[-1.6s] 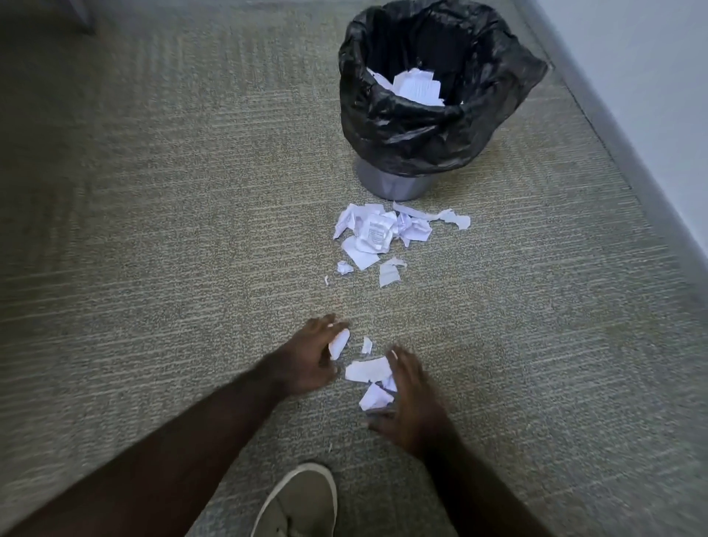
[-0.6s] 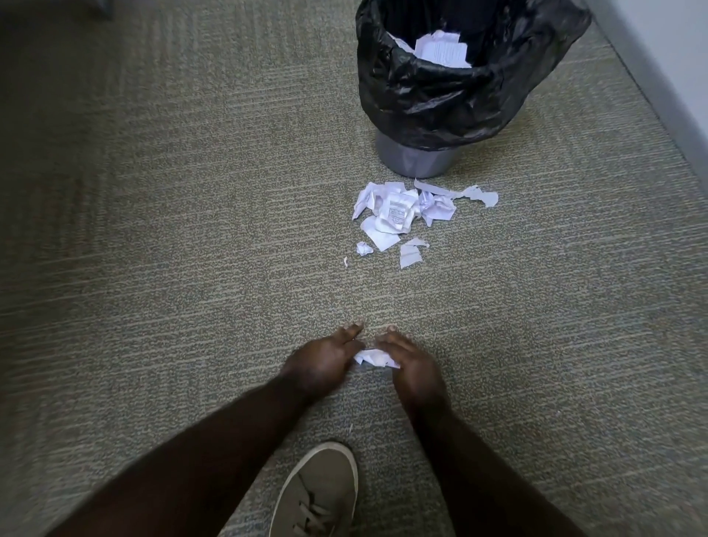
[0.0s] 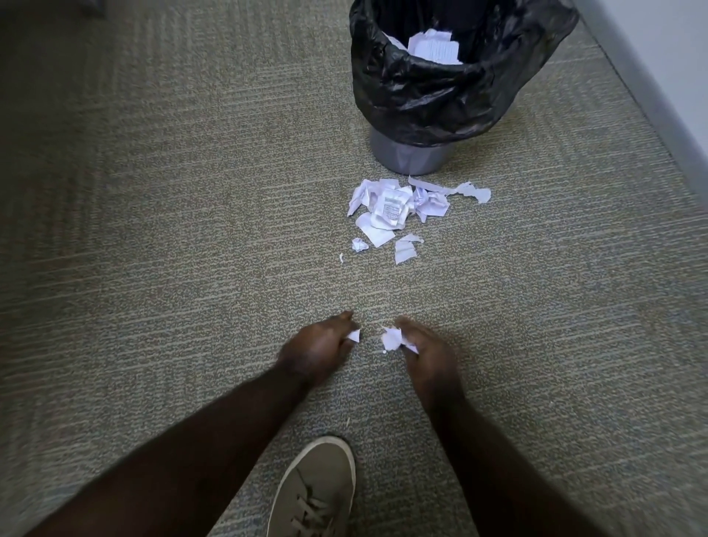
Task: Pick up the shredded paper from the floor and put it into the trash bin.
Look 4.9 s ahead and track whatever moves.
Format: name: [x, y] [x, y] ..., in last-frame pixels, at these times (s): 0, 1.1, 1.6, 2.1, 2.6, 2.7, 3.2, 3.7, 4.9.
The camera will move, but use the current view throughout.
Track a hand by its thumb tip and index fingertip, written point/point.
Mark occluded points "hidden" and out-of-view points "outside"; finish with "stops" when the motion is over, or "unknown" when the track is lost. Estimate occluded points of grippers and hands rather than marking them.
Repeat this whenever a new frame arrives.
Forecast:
small bunch of paper scraps: [396, 340] [422, 314] [489, 107] outside hidden hidden hidden hidden hidden
small white paper scrap: [353, 335] [365, 318] [382, 138] outside hidden hidden hidden hidden hidden
left hand: [353, 339]/[359, 319] [363, 317]/[367, 312] [377, 141]/[381, 133] outside outside outside [321, 182]/[311, 137] [327, 348]/[321, 310] [326, 343]/[320, 304]
right hand: [407, 349]/[397, 324] [421, 321]/[421, 310] [484, 128]/[493, 114] [472, 1]/[463, 22] outside/[442, 1] outside [466, 125]/[461, 102] [367, 412]/[354, 393] [377, 353]/[382, 354]

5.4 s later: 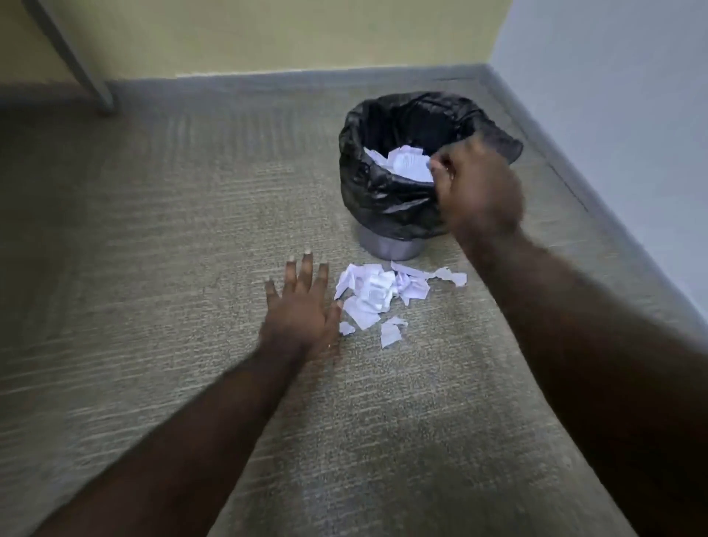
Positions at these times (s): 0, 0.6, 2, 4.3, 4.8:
large bunch of torn paper: [381, 288] [381, 288] [385, 286] [369, 307] [392, 205]
left hand: [337, 300]/[322, 261] [392, 169]/[384, 146] [377, 287]/[370, 272] [371, 324]/[375, 289] [386, 236]/[400, 198]
right hand: [435, 159]/[440, 160] [421, 150]/[418, 146] [399, 284]/[416, 266] unknown

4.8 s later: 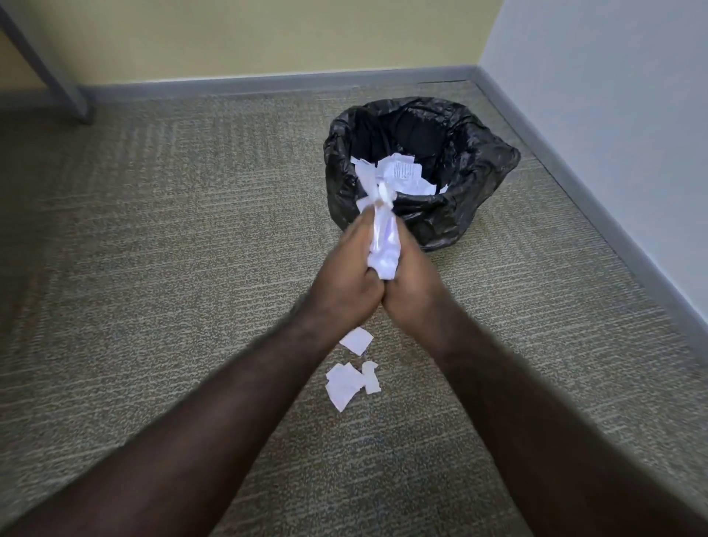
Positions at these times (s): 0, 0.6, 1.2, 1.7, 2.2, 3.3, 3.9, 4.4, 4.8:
large bunch of torn paper: [381, 224] [416, 123] hidden hidden hidden hidden hidden hidden hidden
rectangular paper scrap: [356, 341] [356, 341] [356, 341] [356, 341] [359, 337] [314, 359] [374, 147] hidden hidden
few flat paper scraps: [350, 383] [350, 383] [350, 383] [350, 383] [341, 388] [379, 390] [422, 165] hidden hidden
left hand: [374, 259]/[389, 216] [407, 153]/[412, 165] [364, 103]/[351, 90] [334, 300]/[337, 273] [351, 355]/[355, 343] [298, 364]/[306, 355] [350, 142]/[361, 130] [383, 141]/[391, 123] [334, 166]/[337, 133]

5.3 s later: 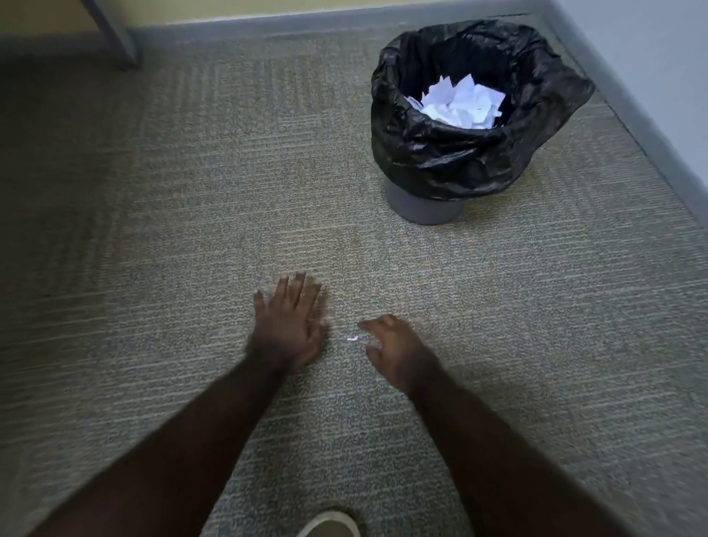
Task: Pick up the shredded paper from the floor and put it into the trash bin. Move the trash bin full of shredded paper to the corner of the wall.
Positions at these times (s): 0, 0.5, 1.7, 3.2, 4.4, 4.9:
trash bin with black liner: [459, 122] [459, 122] [459, 122] [468, 82] outside outside
left hand: [325, 317]/[316, 279] [332, 355]/[318, 312] [366, 270]/[348, 235] [415, 85]/[403, 101] outside outside
right hand: [367, 349]/[361, 323] [353, 344]/[359, 340] [513, 87]/[507, 75] [505, 119]/[517, 105] outside outside

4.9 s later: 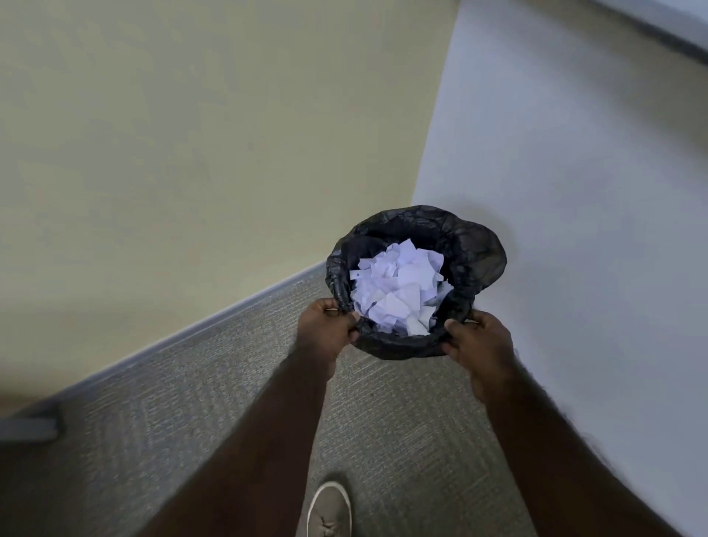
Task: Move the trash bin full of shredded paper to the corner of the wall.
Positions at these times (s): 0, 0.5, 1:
trash bin with black liner: [406, 282] [397, 248] [395, 251]
left hand: [356, 315]/[346, 307] [356, 275]/[353, 269] [364, 271]/[362, 267]
right hand: [447, 321]/[452, 313] [430, 280]/[433, 276] [420, 278]/[423, 273]

